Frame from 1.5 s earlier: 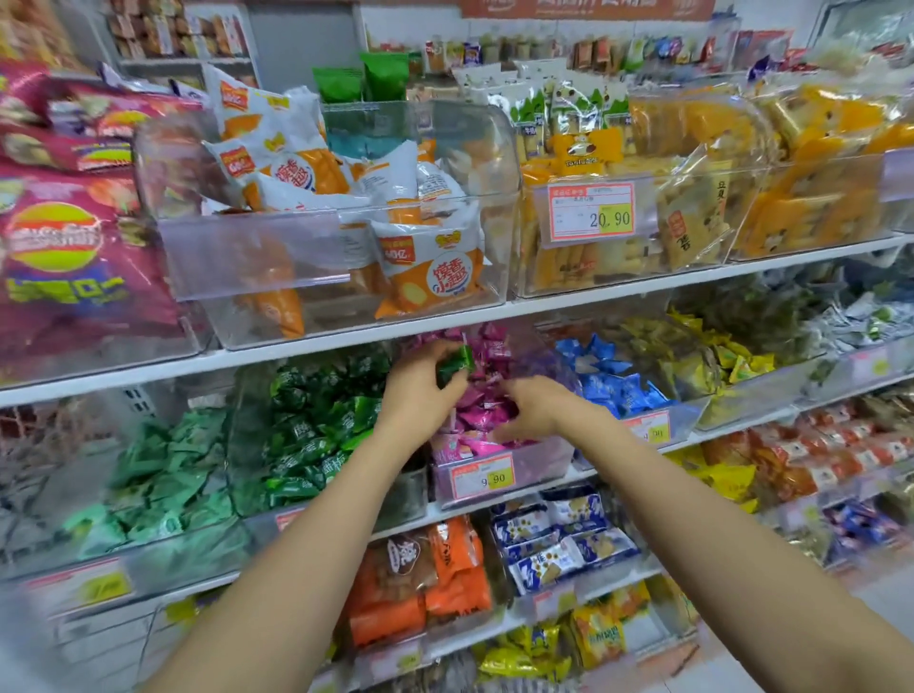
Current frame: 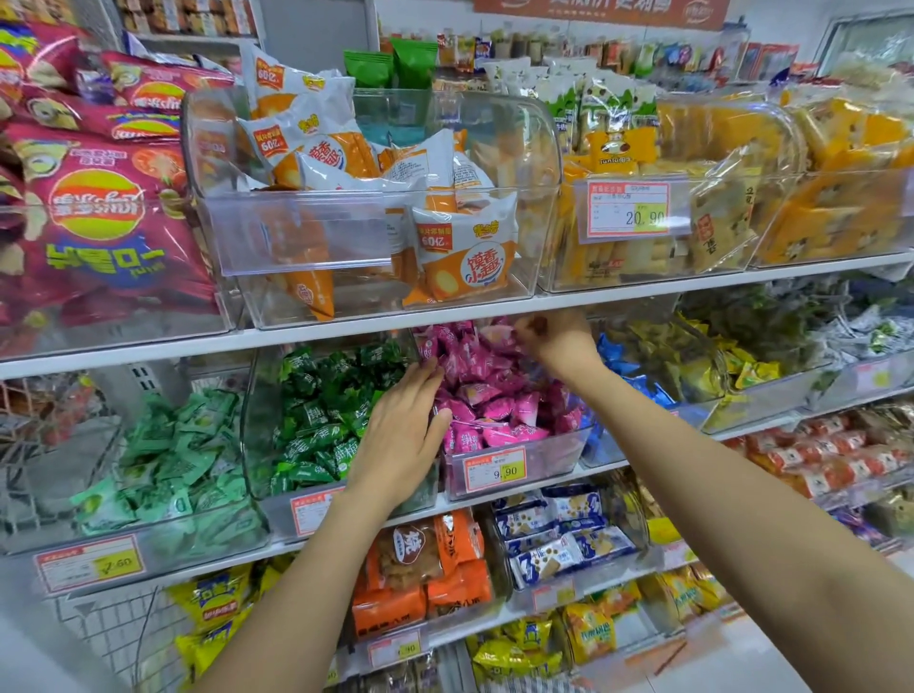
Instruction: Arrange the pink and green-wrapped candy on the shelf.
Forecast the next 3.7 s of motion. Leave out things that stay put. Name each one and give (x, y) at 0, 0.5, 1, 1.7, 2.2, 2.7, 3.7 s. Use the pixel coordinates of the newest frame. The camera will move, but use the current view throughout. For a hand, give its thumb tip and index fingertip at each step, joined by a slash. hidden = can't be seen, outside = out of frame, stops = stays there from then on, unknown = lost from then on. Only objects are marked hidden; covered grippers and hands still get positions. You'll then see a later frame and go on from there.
pink wrapped candy: hidden (482, 394) (503, 340) hidden hidden hidden hidden
left hand: (448, 404)/(440, 363) (448, 406)/(439, 364) (447, 402)/(440, 363) (448, 404)/(438, 365) (449, 406)/(439, 363) (435, 422)/(416, 388) (84, 615)/(108, 538)
right hand: (518, 332)/(520, 338) (482, 425)/(472, 387) (493, 358)/(491, 331) (449, 378)/(443, 335) (475, 398)/(470, 383) (493, 422)/(467, 405) (125, 505)/(149, 481)

